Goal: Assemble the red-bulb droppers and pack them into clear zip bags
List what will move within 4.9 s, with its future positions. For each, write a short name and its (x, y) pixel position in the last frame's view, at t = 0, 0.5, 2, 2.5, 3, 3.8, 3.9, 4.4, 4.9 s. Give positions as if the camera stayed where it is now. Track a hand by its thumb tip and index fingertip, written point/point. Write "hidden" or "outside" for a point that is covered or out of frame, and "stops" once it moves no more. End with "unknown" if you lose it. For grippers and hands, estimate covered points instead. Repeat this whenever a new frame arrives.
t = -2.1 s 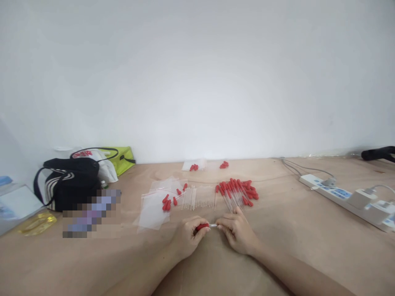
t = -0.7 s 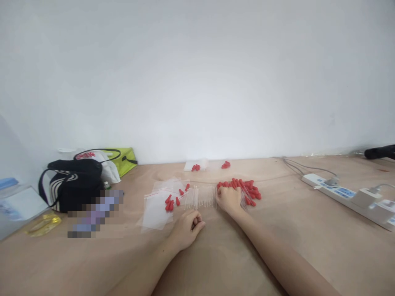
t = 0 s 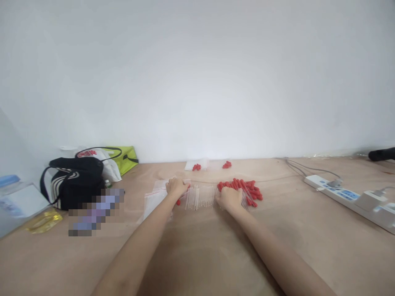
red rubber bulb: (188, 187) (191, 180) (206, 220) (207, 231) (208, 230) (219, 187) (219, 187) hidden hidden
clear glass dropper tube: hidden (222, 186) (217, 221) (220, 229) (220, 230) (221, 194) (222, 194) hidden hidden
red rubber bulb: (182, 191) (182, 191) (182, 191) (182, 191) (182, 191) (182, 191) (182, 191) (185, 194) (180, 183)
left hand: (188, 184)/(184, 186) (193, 182)/(192, 183) (211, 223)/(213, 225) (214, 233)/(215, 237) (214, 235)/(217, 235) (205, 228)/(207, 221) (205, 227)/(206, 222) (190, 196)/(188, 196) (183, 185)/(181, 189)
right hand: (220, 196)/(222, 198) (225, 194)/(225, 198) (226, 226)/(216, 223) (229, 229)/(223, 232) (223, 230)/(219, 233) (221, 194)/(221, 194) (221, 194)/(221, 195) (219, 196)/(219, 198) (221, 194)/(225, 201)

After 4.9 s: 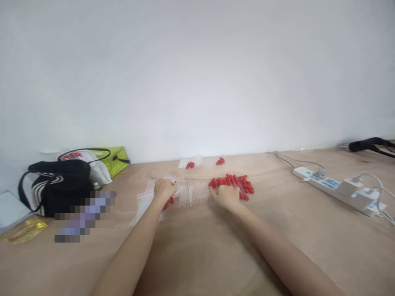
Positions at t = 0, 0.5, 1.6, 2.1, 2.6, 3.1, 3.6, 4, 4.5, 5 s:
red rubber bulb: (173, 183) (197, 213) (197, 224) (199, 216) (212, 184) hidden hidden hidden hidden hidden
clear glass dropper tube: (214, 192) (211, 208) (210, 222) (207, 218) hidden hidden hidden hidden hidden hidden
red rubber bulb: (161, 206) (161, 206) (161, 206) (161, 206) hidden hidden hidden (165, 199) (194, 210) (196, 213)
clear glass dropper tube: hidden hidden hidden hidden hidden hidden hidden hidden (217, 201) (209, 212)
left hand: (177, 184)/(174, 189) (199, 216)/(202, 213) (204, 225)/(204, 229) (198, 216)/(203, 216) (170, 204)/(171, 199) (170, 205)/(168, 198) (170, 204)/(168, 202) (167, 204)/(166, 200) (193, 213)/(198, 211) (198, 215)/(199, 216)
right hand: (214, 191)/(218, 198) (224, 213)/(214, 210) (219, 221)/(215, 225) (213, 221)/(214, 224) (214, 192)/(214, 190) (210, 192)/(212, 194) (208, 195)/(210, 198) (208, 196)/(210, 200) (219, 202)/(218, 204) (222, 216)/(215, 217)

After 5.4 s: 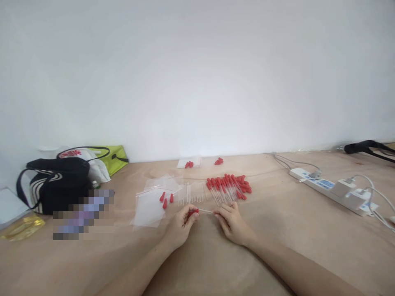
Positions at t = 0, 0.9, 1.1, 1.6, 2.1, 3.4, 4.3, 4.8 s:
red rubber bulb: (194, 211) (198, 225) (197, 224) (196, 218) (211, 178) hidden hidden hidden
clear glass dropper tube: (207, 211) (210, 222) (209, 222) (205, 218) (216, 187) hidden hidden hidden
red rubber bulb: (162, 197) (162, 197) (162, 197) (162, 197) hidden (160, 193) (198, 213) (201, 216)
left hand: (197, 214)/(198, 215) (201, 225)/(203, 229) (201, 225)/(203, 229) (198, 220)/(202, 223) (173, 202)/(171, 196) (162, 197)/(162, 190) (200, 217)/(202, 217) (200, 218)/(206, 218)
right hand: (218, 216)/(212, 217) (219, 220)/(217, 227) (217, 220)/(216, 227) (211, 221)/(210, 225) (217, 188)/(218, 185) (208, 189)/(209, 191) (219, 217)/(213, 218) (217, 220)/(210, 223)

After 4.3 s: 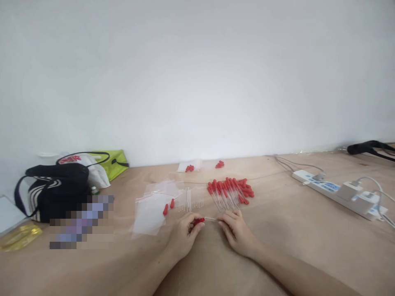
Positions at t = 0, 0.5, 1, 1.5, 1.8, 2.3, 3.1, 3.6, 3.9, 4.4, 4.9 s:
red rubber bulb: (199, 220) (203, 224) (202, 231) (199, 222) (207, 189) hidden hidden hidden hidden hidden hidden
clear glass dropper tube: (211, 219) (212, 225) (213, 229) (208, 224) (212, 196) hidden hidden hidden hidden hidden hidden
red rubber bulb: (165, 210) (165, 210) (165, 210) (165, 210) (165, 210) (166, 207) (186, 216) (193, 218) (195, 220) (197, 228) (196, 234)
clear glass dropper tube: hidden hidden hidden hidden hidden hidden (205, 189) (212, 214) (208, 217) (207, 224) (209, 228)
left hand: (202, 224)/(204, 224) (202, 225)/(208, 224) (205, 232)/(208, 234) (199, 222)/(203, 219) (173, 211)/(170, 202) (168, 210)/(169, 205) (189, 216)/(192, 213) (196, 219)/(198, 222) (198, 219)/(200, 222) (201, 226)/(203, 232) (202, 233)/(204, 235)
right hand: (222, 223)/(215, 225) (220, 227)/(213, 230) (219, 227)/(217, 236) (213, 225)/(214, 230) (212, 197)/(211, 196) (207, 194)/(209, 193) (211, 194)/(210, 194) (226, 219)/(216, 218) (220, 221)/(211, 220) (223, 224)/(208, 221) (217, 229)/(211, 232)

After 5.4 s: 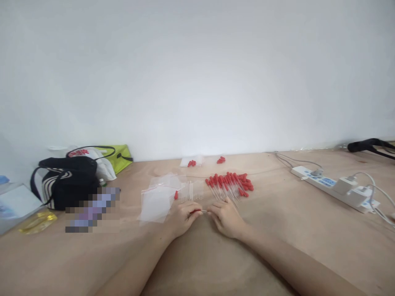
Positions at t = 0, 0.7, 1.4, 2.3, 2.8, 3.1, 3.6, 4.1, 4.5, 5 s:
red rubber bulb: (197, 212) (208, 181) hidden hidden hidden hidden hidden hidden hidden hidden
red rubber bulb: (176, 196) (178, 195) (174, 195) (195, 207) (198, 208) (200, 209) (201, 219) (200, 221) (199, 213) (213, 177)
clear glass dropper tube: hidden hidden hidden (215, 202) (209, 209) (209, 209) (211, 216) (211, 218) (208, 213) hidden
left hand: (200, 212)/(203, 213) (178, 198)/(181, 195) (175, 196)/(176, 189) (197, 208)/(200, 206) (201, 210)/(204, 209) (201, 210)/(204, 211) (204, 219)/(206, 223) (205, 222)/(206, 225) (201, 214)/(203, 210) (199, 216)/(201, 214)
right hand: (211, 214)/(208, 216) (213, 186)/(214, 187) (203, 189)/(204, 192) (224, 209)/(216, 202) (219, 214)/(210, 210) (218, 214)/(209, 210) (219, 213)/(211, 213) (216, 217)/(213, 222) (215, 214)/(215, 216) (215, 183)/(215, 183)

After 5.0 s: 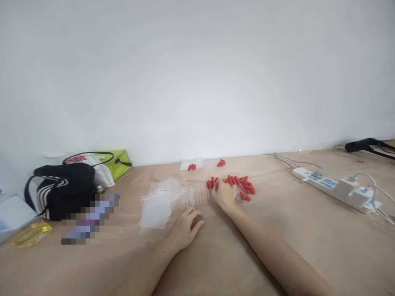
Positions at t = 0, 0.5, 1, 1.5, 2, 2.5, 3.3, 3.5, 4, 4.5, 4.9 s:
red rubber bulb: (245, 197) (246, 196) (245, 194) (246, 194) (226, 207) (227, 213) (220, 207) (219, 208) (219, 211) (221, 215) (219, 221)
clear glass dropper tube: hidden hidden hidden hidden hidden (193, 190) (208, 210) (207, 211) (209, 212) (210, 217) (210, 221)
left hand: (202, 221)/(204, 220) (201, 222)/(203, 221) (200, 223)/(202, 222) (190, 195)/(188, 197) (193, 194)/(189, 194) (192, 194)/(190, 196) (199, 213)/(201, 217) (199, 214)/(201, 218) (203, 215)/(209, 213) (204, 219)/(209, 220) (205, 222)/(209, 226)
right hand: (217, 187)/(217, 187) (243, 195)/(241, 193) (245, 197)/(243, 198) (248, 193)/(245, 193) (234, 214)/(222, 206) (230, 216)/(223, 214) (220, 211)/(215, 209) (220, 211)/(215, 210) (217, 215)/(215, 212) (218, 218)/(214, 219) (216, 225)/(214, 225)

